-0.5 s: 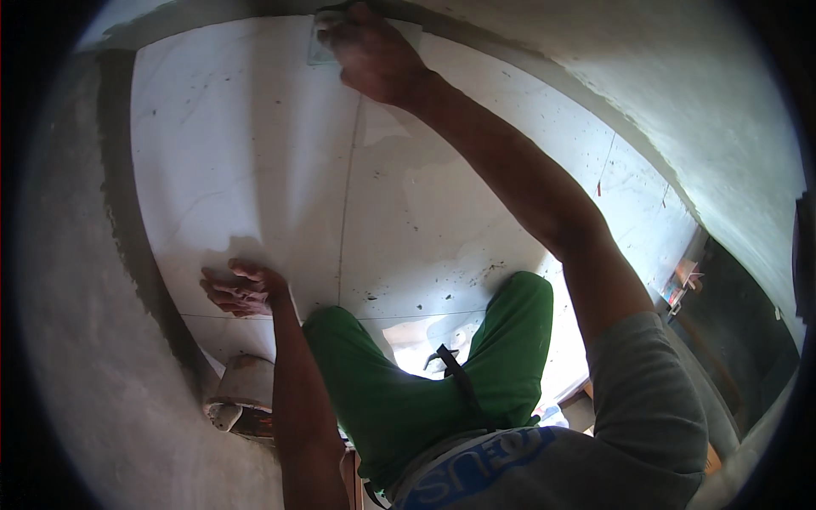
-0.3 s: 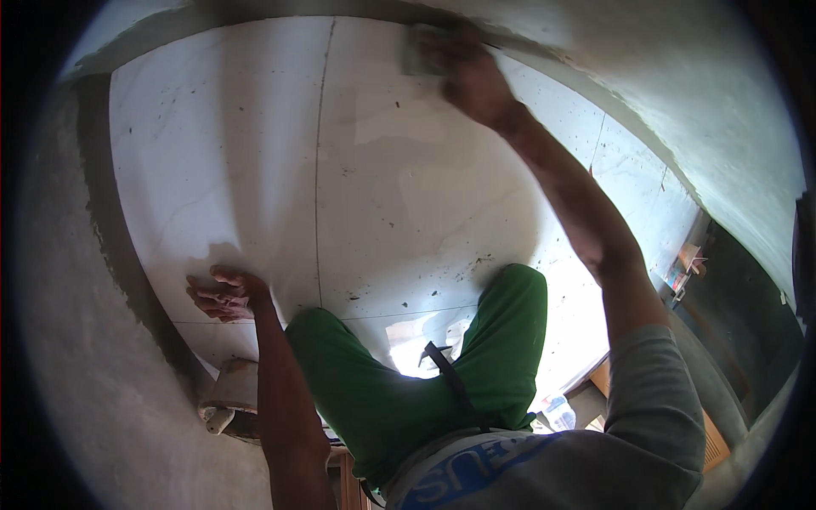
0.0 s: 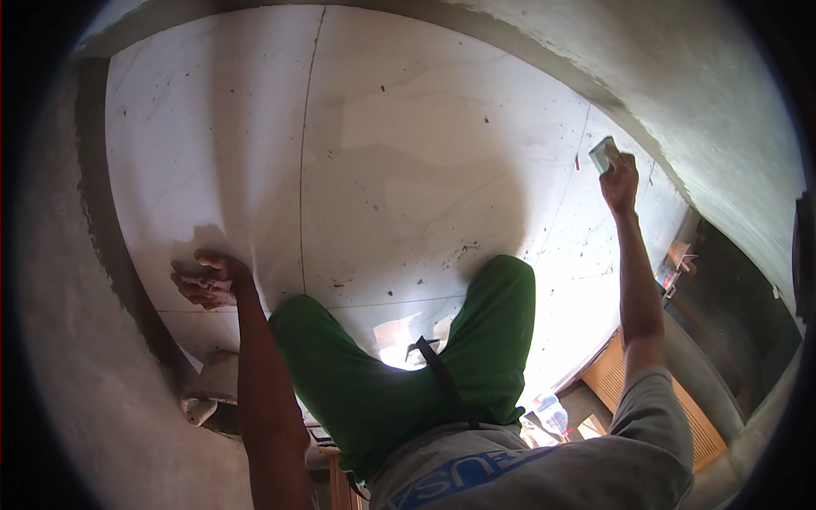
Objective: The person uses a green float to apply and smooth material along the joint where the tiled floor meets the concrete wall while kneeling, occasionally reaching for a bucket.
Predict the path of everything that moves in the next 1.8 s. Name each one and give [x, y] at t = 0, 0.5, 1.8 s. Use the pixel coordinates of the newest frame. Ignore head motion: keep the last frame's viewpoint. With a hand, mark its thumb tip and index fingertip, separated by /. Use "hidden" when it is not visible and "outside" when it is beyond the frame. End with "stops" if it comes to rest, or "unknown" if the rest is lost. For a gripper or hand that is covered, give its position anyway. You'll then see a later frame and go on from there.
green float: [604, 154] [422, 348] [493, 370]
left hand: [199, 250]/[178, 266] [207, 240]/[189, 243] [470, 395]/[476, 382]
right hand: [612, 160]/[604, 144] [423, 331]/[410, 324] [510, 363]/[509, 354]

